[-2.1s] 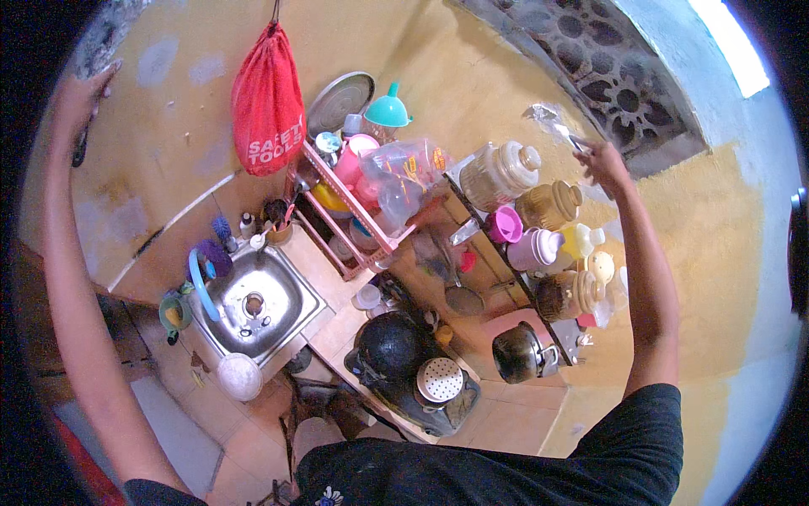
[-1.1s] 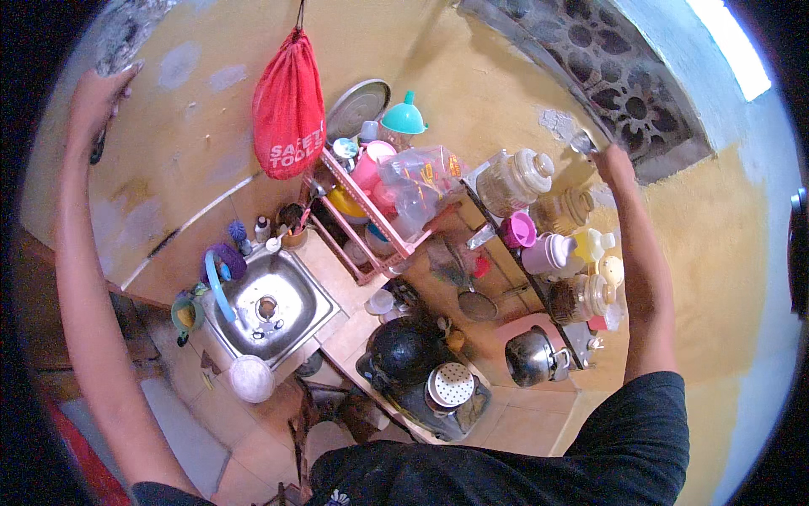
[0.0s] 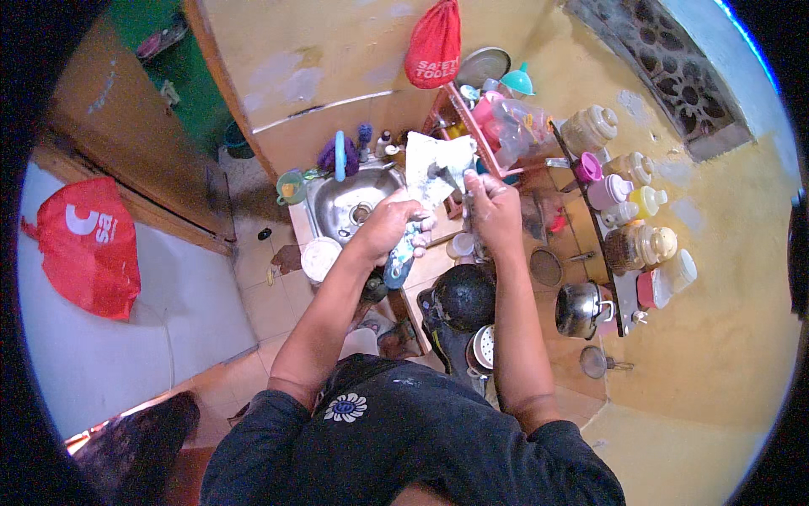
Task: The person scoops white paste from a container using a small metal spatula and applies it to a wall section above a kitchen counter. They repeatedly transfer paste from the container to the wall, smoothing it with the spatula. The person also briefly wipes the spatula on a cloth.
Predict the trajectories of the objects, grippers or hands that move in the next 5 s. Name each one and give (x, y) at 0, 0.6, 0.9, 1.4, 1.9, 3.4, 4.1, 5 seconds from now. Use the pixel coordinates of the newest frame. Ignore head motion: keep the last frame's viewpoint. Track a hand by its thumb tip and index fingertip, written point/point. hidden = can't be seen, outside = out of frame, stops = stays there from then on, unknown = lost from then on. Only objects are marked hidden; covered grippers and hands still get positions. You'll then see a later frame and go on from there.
wide putty knife with blue-green handle: (418, 196) (407, 251) (434, 243) (482, 285) (485, 335) (458, 284) (453, 275) (466, 296)
narrow paste-covered metal spatula: (465, 180) (463, 260) (509, 282) (549, 270) (535, 274) hidden (486, 303) (502, 273)
left hand: (425, 206)/(432, 200) (405, 255)/(410, 264) (442, 259)/(446, 243) (490, 298)/(487, 287) (490, 372)/(494, 346) (470, 309)/(469, 292) (461, 320)/(449, 266) (468, 343)/(463, 285)
right hand: (469, 177)/(469, 203) (467, 263)/(465, 289) (509, 290)/(497, 289) (547, 284)/(550, 269) (527, 297)/(520, 275) (472, 337)/(478, 318) (491, 328)/(493, 308) (524, 307)/(522, 281)

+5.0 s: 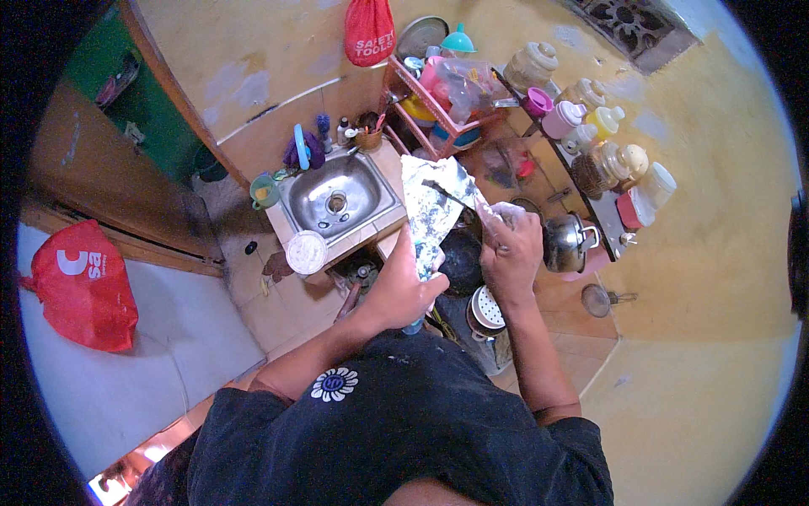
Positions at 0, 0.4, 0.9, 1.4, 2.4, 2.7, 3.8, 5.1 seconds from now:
wide putty knife with blue-green handle: (427, 230) (423, 237) (415, 210) (415, 221) (418, 229) (502, 210) (581, 47) (581, 41)
narrow paste-covered metal spatula: (460, 202) (496, 217) (502, 238) (430, 232) (406, 262) (372, 212) (354, 98) (369, 87)
left hand: (440, 276)/(423, 222) (441, 284)/(434, 230) (431, 246)/(426, 214) (424, 250)/(417, 218) (403, 247)/(404, 233) (386, 204)/(383, 197) (371, 93)/(369, 98) (382, 80)/(382, 91)
right hand: (492, 233)/(481, 205) (513, 252)/(498, 220) (494, 262)/(501, 241) (430, 255)/(430, 244) (439, 270)/(443, 246) (508, 235)/(520, 220) (585, 51)/(598, 64) (584, 40)/(598, 44)

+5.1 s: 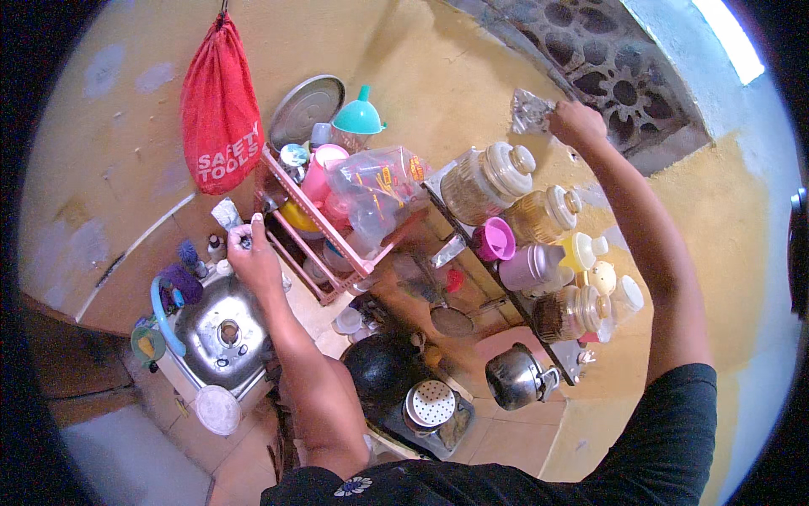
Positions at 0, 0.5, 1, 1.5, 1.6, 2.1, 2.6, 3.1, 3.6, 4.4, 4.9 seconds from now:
wide putty knife with blue-green handle: (545, 118) (585, 122) (558, 127) (540, 121) (541, 117) (569, 146) (571, 119) (543, 128) (601, 120) (565, 143) (556, 130)
narrow paste-covered metal spatula: (236, 228) (236, 235) (235, 241) (213, 249) (216, 249) (199, 247) (225, 238) (203, 247) (218, 239) (235, 237) (219, 242)
left hand: (253, 215)/(257, 230) (252, 222)/(258, 238) (251, 227)/(257, 243) (228, 234)/(234, 253) (232, 234)/(238, 251) (218, 229)/(226, 248) (239, 229)/(244, 246) (221, 234)/(229, 251) (239, 227)/(246, 244) (252, 226)/(257, 245) (235, 232)/(243, 249)
right hand: (552, 118)/(567, 121) (589, 129)/(595, 131) (562, 131)/(579, 134) (541, 123)/(563, 124) (539, 122)/(559, 121) (567, 143)/(589, 165) (566, 123)/(588, 124) (544, 134)/(565, 133) (596, 118)/(620, 118) (565, 144)/(588, 150) (554, 131)/(576, 135)

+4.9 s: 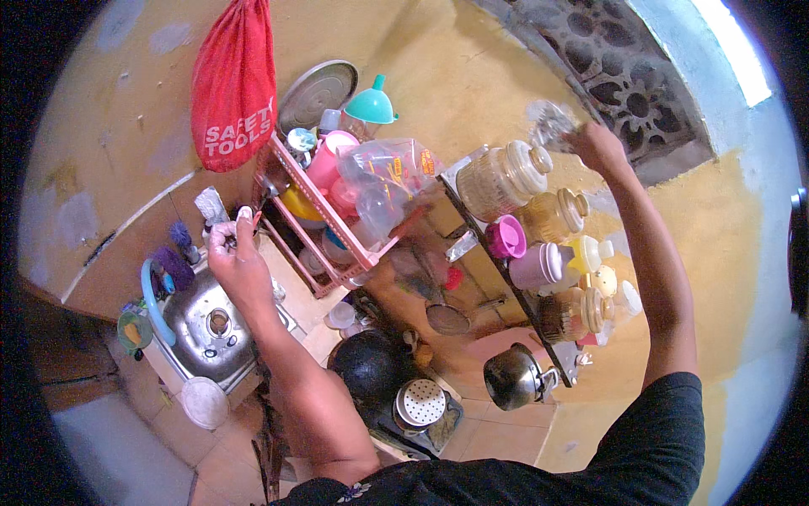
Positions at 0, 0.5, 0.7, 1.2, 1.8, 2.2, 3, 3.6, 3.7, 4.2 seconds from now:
wide putty knife with blue-green handle: (568, 135) (613, 162) (632, 179) (473, 236) (367, 253) (366, 258) (369, 283) (385, 273) (386, 275) (387, 289)
narrow paste-covered metal spatula: (221, 223) (227, 213) (242, 216) (327, 239) (298, 272) (312, 274) (333, 270) (368, 295) (369, 296) (370, 302)
left hand: (240, 212)/(246, 231) (250, 206)/(252, 227) (254, 211)/(250, 220) (331, 238)/(330, 220) (294, 272)/(308, 261) (313, 283)/(305, 274) (335, 280)/(330, 281) (369, 302)/(360, 303) stops
right hand: (566, 136)/(586, 142) (618, 163)/(627, 172) (630, 183)/(628, 193) (471, 268)/(469, 230) (361, 268)/(369, 239) (355, 275)/(353, 257) (357, 307)/(354, 297) (375, 298)/(369, 282) (377, 300)/(371, 283) (376, 316)/(372, 299)

